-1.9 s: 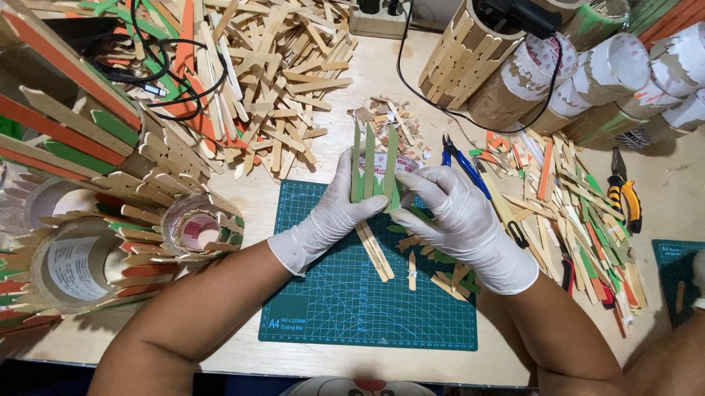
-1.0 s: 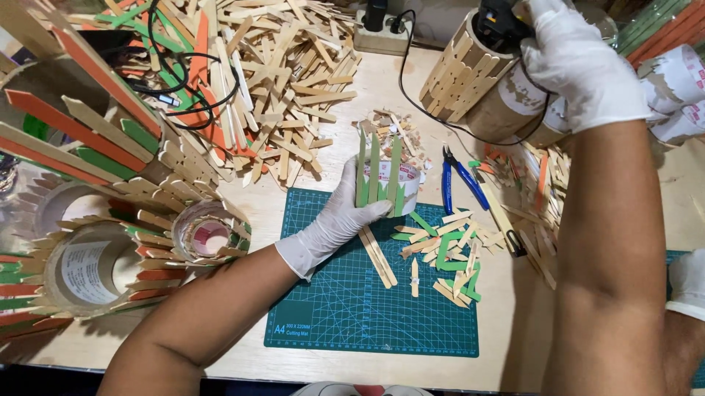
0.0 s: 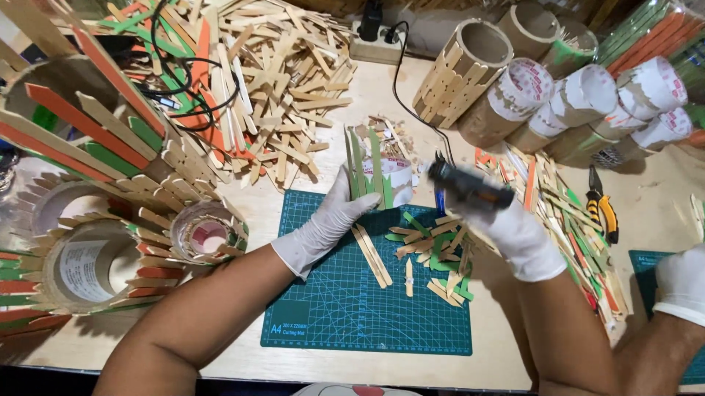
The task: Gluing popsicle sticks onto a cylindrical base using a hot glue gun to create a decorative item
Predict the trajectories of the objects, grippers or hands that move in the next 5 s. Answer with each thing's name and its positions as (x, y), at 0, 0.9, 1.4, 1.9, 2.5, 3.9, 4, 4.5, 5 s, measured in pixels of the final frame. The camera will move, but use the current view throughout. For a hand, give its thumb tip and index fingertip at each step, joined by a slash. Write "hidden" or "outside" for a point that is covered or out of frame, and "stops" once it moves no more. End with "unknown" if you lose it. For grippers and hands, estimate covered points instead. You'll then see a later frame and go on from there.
black hot glue gun: (469, 186) (453, 208) (443, 210) (440, 210) (440, 211) (440, 213) (440, 212) (466, 186) (489, 53)
left hand: (384, 197)/(370, 153) (394, 207)/(371, 148) (391, 201)/(366, 145) (390, 202)/(365, 147) (391, 201)/(366, 147) (389, 203)/(365, 149) stops
right hand: (450, 181)/(443, 147) (432, 233)/(422, 208) (428, 233)/(433, 211) (430, 237)/(435, 217) (426, 233)/(436, 218) (427, 234)/(438, 223) (428, 235)/(440, 225) (472, 216)/(466, 181) (496, 56)/(521, 36)

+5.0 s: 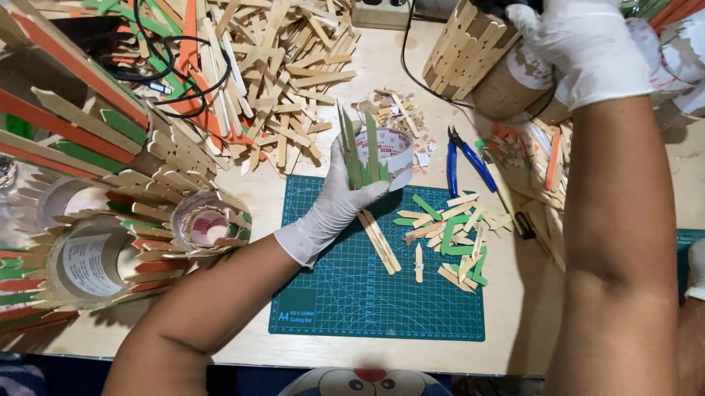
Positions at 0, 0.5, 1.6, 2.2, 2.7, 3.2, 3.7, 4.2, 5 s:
cardboard tape core with green sticks: (378, 157) (374, 154) (377, 156) (376, 156) (401, 195) (379, 157) (375, 156) (389, 174) (393, 185)
pointed green popsicle stick: (377, 243) (375, 240) (380, 246) (440, 165) (441, 168) (412, 242) (424, 191) (427, 187) (433, 170)
pointed green popsicle stick: (383, 241) (380, 235) (381, 242) (436, 167) (427, 202) (418, 236) (438, 169) (436, 163) hidden
left hand: (392, 185)/(360, 127) (385, 176)/(355, 121) (393, 182)/(360, 126) (390, 187)/(370, 131) (397, 229)/(406, 159) (392, 184)/(371, 138) (387, 182)/(367, 135) (380, 188)/(394, 154) (394, 197)/(405, 155)
right hand: (515, 11)/outside (372, 255)/(374, 216) (398, 242)/(365, 236) (432, 176)/(434, 153) (428, 186)/(438, 169) (415, 243)/(407, 232) (422, 184)/(428, 166) (413, 181)/(425, 160) (434, 197)/(433, 190)

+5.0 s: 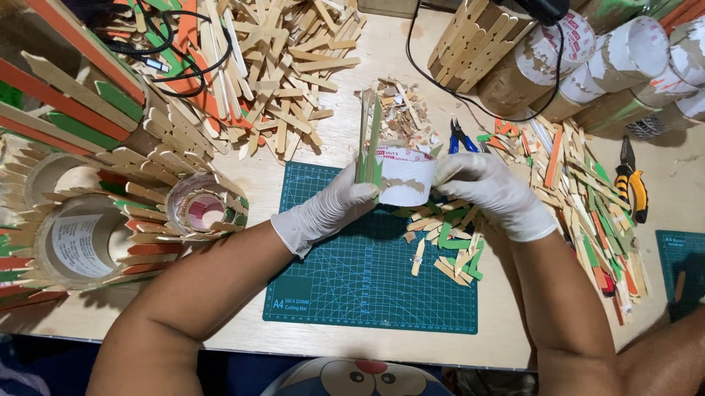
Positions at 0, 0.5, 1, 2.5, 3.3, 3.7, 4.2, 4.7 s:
pointed green popsicle stick: (436, 163) (467, 183) hidden (461, 216) (437, 181) stops
left hand: (397, 188)/(410, 145) (393, 187)/(397, 138) (386, 185)/(401, 141) (399, 202)/(395, 144) (404, 205)/(401, 136) stops
right hand: (435, 190)/(434, 183) (453, 177)/(446, 167) (544, 140)/(538, 138) (488, 221)/(468, 224) (445, 175)/(447, 136) (433, 175)/(449, 128) (434, 174)/(445, 132) (436, 171)/(444, 134)

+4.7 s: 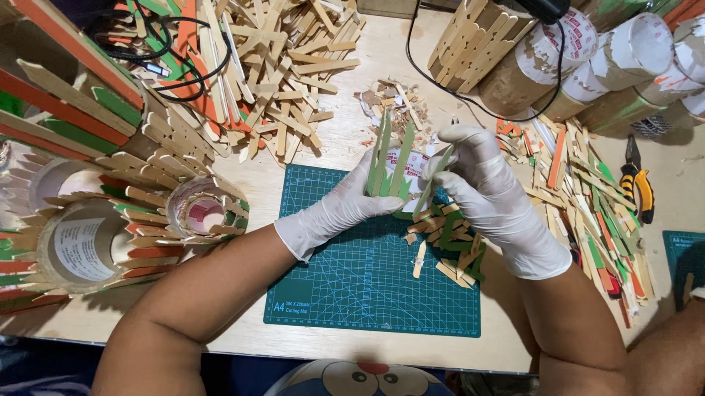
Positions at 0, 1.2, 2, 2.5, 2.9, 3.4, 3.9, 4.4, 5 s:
cardboard tape core with green sticks: (400, 177) (396, 173) (399, 175) (398, 175) (399, 175) (394, 166) stops
pointed green popsicle stick: (433, 180) (424, 169) (420, 172) (419, 171) (420, 171) (409, 156) stops
left hand: (403, 204)/(400, 139) (412, 202)/(408, 138) (404, 205)/(397, 142) (405, 208)/(398, 145) (406, 206)/(399, 143) (399, 192)/(386, 137) (400, 190)/(387, 136) (399, 192)/(384, 137) (402, 192)/(387, 132)
right hand: (435, 174)/(443, 135) (419, 162)/(431, 116) (411, 164)/(423, 119) (411, 163)/(424, 116) (410, 163)/(423, 117) (398, 208)/(418, 130) (395, 196)/(405, 136) (393, 196)/(402, 134) (410, 213)/(418, 139)

